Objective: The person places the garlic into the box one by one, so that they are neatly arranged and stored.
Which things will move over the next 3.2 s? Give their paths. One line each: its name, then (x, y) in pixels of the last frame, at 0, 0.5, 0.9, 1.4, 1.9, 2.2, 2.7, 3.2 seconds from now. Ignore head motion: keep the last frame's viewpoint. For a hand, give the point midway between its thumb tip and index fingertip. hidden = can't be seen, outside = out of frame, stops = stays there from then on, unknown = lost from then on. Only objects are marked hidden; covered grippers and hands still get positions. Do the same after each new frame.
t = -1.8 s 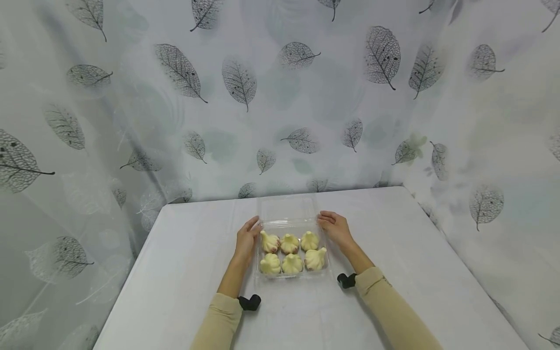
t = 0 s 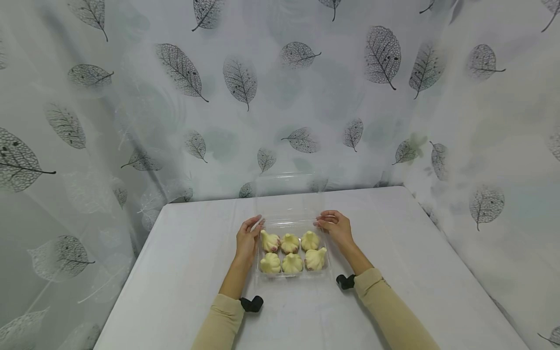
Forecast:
clear plastic hinged box lid: (289, 199) (290, 215) (292, 234) (292, 235) (292, 246) stops
left hand: (261, 222) (260, 223) (261, 224) (257, 223) (254, 232) (254, 237) (254, 249) (255, 262)
right hand: (323, 217) (322, 219) (328, 220) (328, 219) (329, 222) (331, 228) (335, 242) (336, 260)

